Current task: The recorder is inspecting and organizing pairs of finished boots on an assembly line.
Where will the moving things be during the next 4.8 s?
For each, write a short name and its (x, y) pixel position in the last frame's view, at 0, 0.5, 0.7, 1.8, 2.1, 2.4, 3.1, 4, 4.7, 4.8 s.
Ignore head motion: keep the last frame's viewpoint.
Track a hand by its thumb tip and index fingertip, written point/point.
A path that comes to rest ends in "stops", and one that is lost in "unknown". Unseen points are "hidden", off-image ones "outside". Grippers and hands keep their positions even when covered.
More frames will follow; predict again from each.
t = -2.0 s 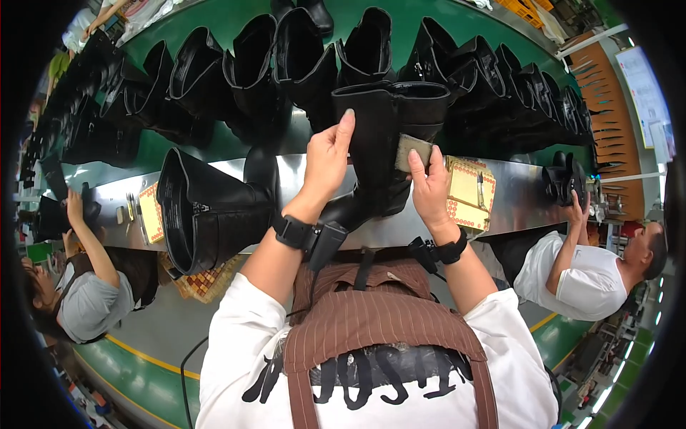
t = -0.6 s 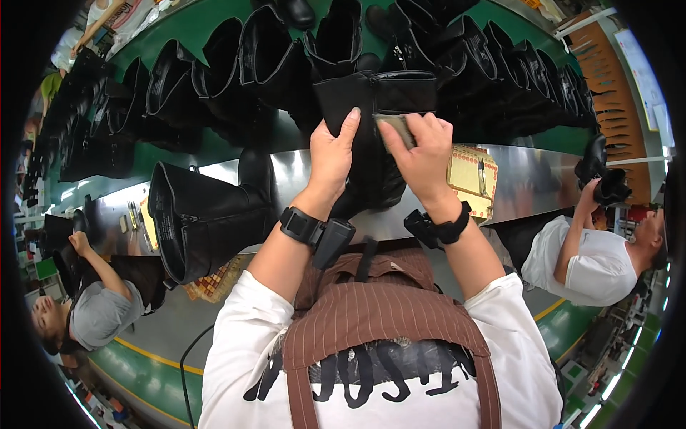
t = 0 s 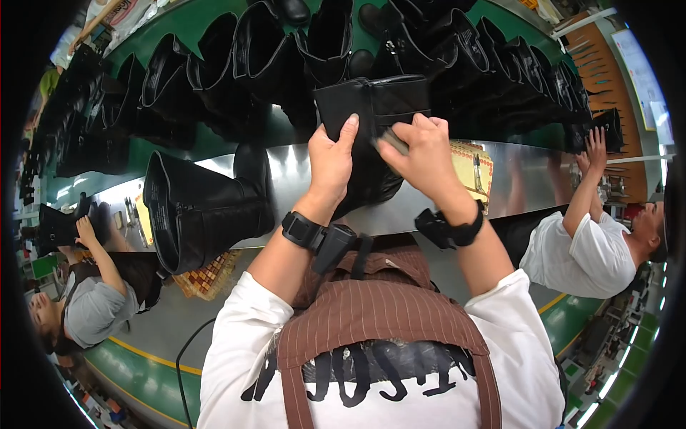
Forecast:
black buckled boot, right foot: (368, 137) (375, 139) (372, 137) (361, 145) (346, 149) (335, 161) (331, 153) (278, 100) (332, 86) (329, 75)
black buckled boot, left foot: (206, 209) (206, 209) (206, 209) (206, 209) (206, 209) (200, 201) (227, 197) (107, 272) (216, 162) (205, 148)
small grey cleaning block: (393, 142) (402, 147) (396, 161) hidden hidden hidden (408, 165) stops
left hand: (352, 113)/(355, 110) (361, 115)/(363, 112) (357, 111)/(358, 110) (346, 156)/(312, 118) (305, 199)/(294, 185) (259, 228)/(238, 215) (275, 225)/(257, 210) (169, 279)/(177, 233) (148, 253)/(164, 211) (150, 251)/(164, 211)
right hand: (380, 140)/(398, 141) (394, 148)/(409, 147) (385, 156)/(401, 152) (396, 204)/(397, 167) (345, 199)/(346, 164) (329, 216)/(330, 187) (331, 209)/(336, 180) (259, 211)/(237, 183) (223, 269)/(217, 221) (223, 287)/(212, 241)

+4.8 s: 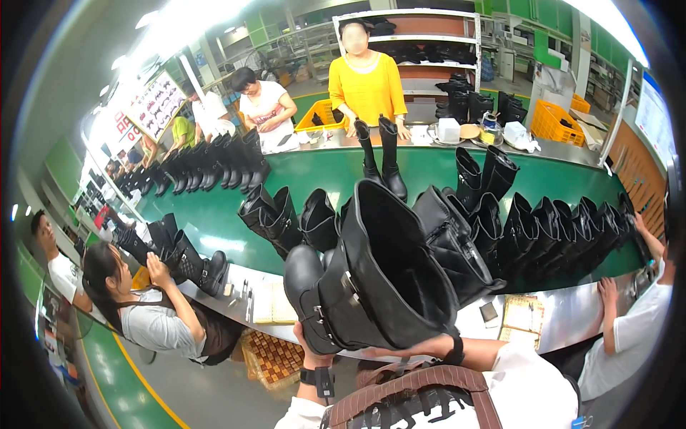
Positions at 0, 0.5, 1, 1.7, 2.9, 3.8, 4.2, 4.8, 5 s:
black buckled boot, right foot: (448, 247) (435, 331) (369, 176) (437, 103) (406, 151) (402, 146) (402, 146) (403, 146) (398, 111)
black buckled boot, left foot: (370, 273) (373, 330) (419, 220) (422, 98) (426, 169) (414, 152) stops
left hand: (294, 320)/(318, 302) (314, 324)/(336, 319) (328, 273)/(369, 279) (351, 302)/(362, 311) (350, 313)/(365, 323) (356, 314)/(367, 322) (359, 314)/(370, 322) stops
right hand: (368, 353)/(363, 328) (430, 290)/(363, 293) (471, 178)/(462, 145) (453, 94)/(468, 94) (418, 128)/(422, 128) (453, 124)/(459, 122) (422, 128)/(425, 118) (405, 127)/(411, 126) (404, 91)/(412, 93)

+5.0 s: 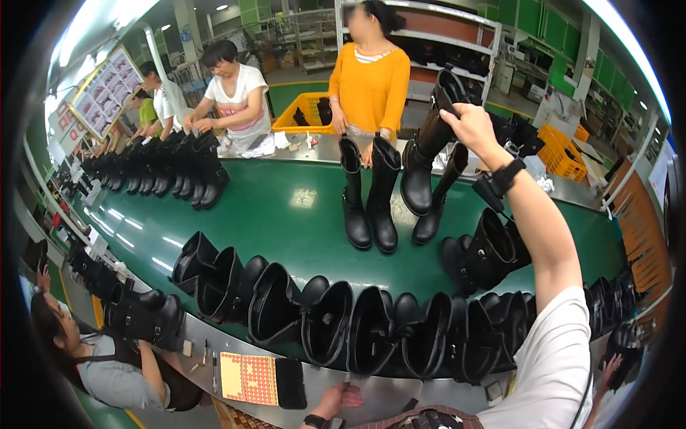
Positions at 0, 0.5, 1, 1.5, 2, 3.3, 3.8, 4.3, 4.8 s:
black buckled boot, right foot: (429, 145) (396, 233) outside (240, 397) (238, 402) (258, 393) (265, 366) (272, 385) (277, 389)
left hand: (346, 385)/(357, 393) (290, 399)/(351, 372) outside outside outside outside outside outside outside

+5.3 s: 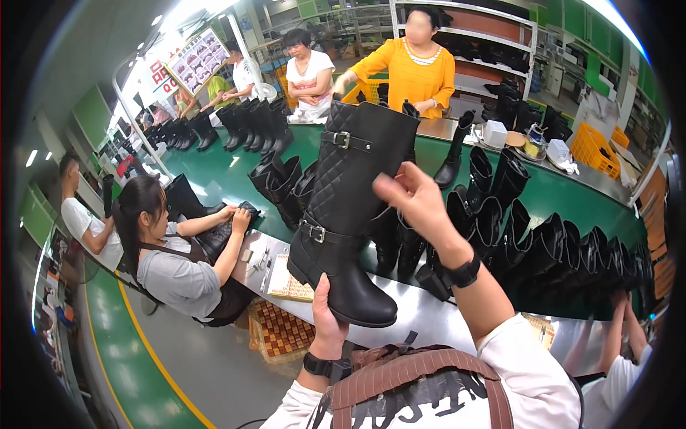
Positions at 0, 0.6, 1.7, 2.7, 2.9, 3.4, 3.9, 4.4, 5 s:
black buckled boot, right foot: (348, 209) (347, 205) (347, 201) (343, 203) (344, 204) (363, 193) (406, 108) (414, 97) (412, 117)
left hand: (321, 279)/(341, 264) (321, 276)/(338, 263) (319, 274)/(336, 260) (311, 270)/(328, 257) (316, 268)/(335, 257) (323, 268)/(347, 256) (360, 235)/(381, 224) (361, 301)/(366, 310) (359, 304)/(364, 315)
right hand: (389, 170)/(388, 181) (379, 175)/(380, 190) (375, 193)/(370, 191) (437, 321)/(403, 304) (436, 340)/(404, 307) (401, 145)/(408, 88) (448, 23)/(442, 25) (434, 67)/(442, 73) (423, 98)/(430, 101)

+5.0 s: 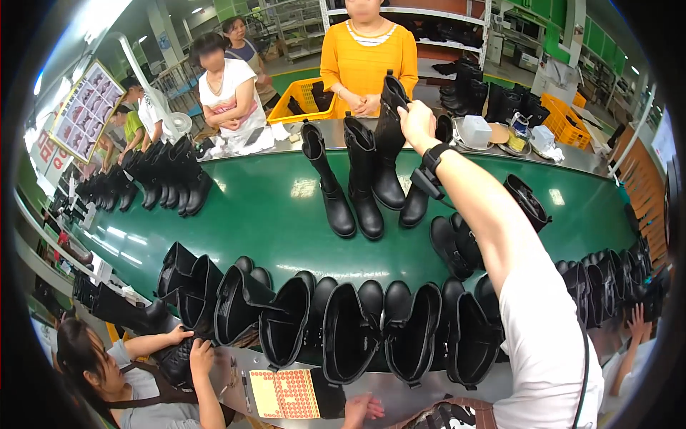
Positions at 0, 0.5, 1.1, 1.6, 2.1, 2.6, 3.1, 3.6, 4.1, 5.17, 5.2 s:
black buckled boot, right foot: (389, 145) (406, 178) (392, 159) (388, 171) (381, 168) stops
left hand: (368, 394)/(378, 402) (366, 392)/(382, 404) (367, 392)/(383, 406) (368, 392)/(385, 406) (373, 375)/(384, 386) (362, 400)/(369, 402) (381, 408)/(385, 409) (370, 402)/(374, 404) (381, 394)/(385, 395) (391, 400)/(392, 401) (390, 401)/(391, 401)
right hand: (398, 108)/(407, 110) (421, 122)/(430, 122) (400, 131)/(400, 132) (394, 143)/(397, 139) (509, 148)/(512, 145) (612, 188)/(614, 172) unknown

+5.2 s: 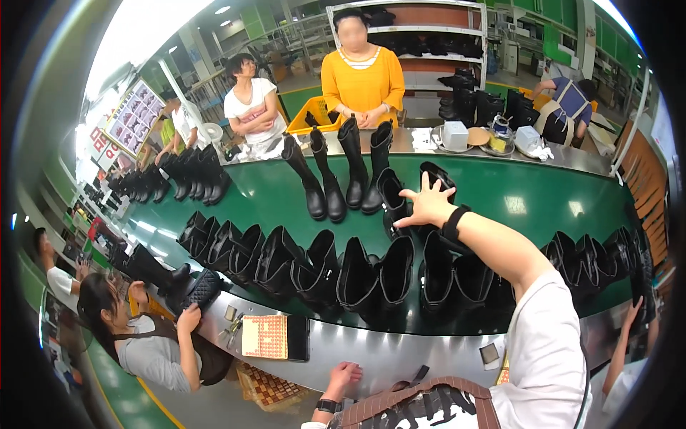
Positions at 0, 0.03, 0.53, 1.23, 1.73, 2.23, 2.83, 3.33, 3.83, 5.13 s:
pair of black boots: (416, 204) (416, 204) (430, 201) (510, 204) (518, 204) (518, 204) (518, 204) (518, 204) (518, 204) hidden
black boot with red sticker: hidden hidden hidden hidden (633, 136) (633, 136) (633, 136) (627, 127) (619, 127) (236, 392)
left hand: (354, 364)/(357, 366) (353, 364)/(356, 367) (358, 359)/(362, 362) (345, 353)/(348, 356) (349, 353)/(351, 351) (358, 353)/(364, 349) (351, 356)/(354, 355) (359, 364)/(359, 364) (369, 331)/(371, 327) (344, 330)/(355, 321)
right hand: (401, 227)/(406, 191) (400, 228)/(406, 193) (445, 185)/(453, 176) (513, 199)/(520, 189) (557, 159)/(558, 156) (625, 202)/(633, 176) (583, 161)/(585, 184) (578, 159)/(569, 162) (554, 168)/(541, 167) outside/(369, 382)

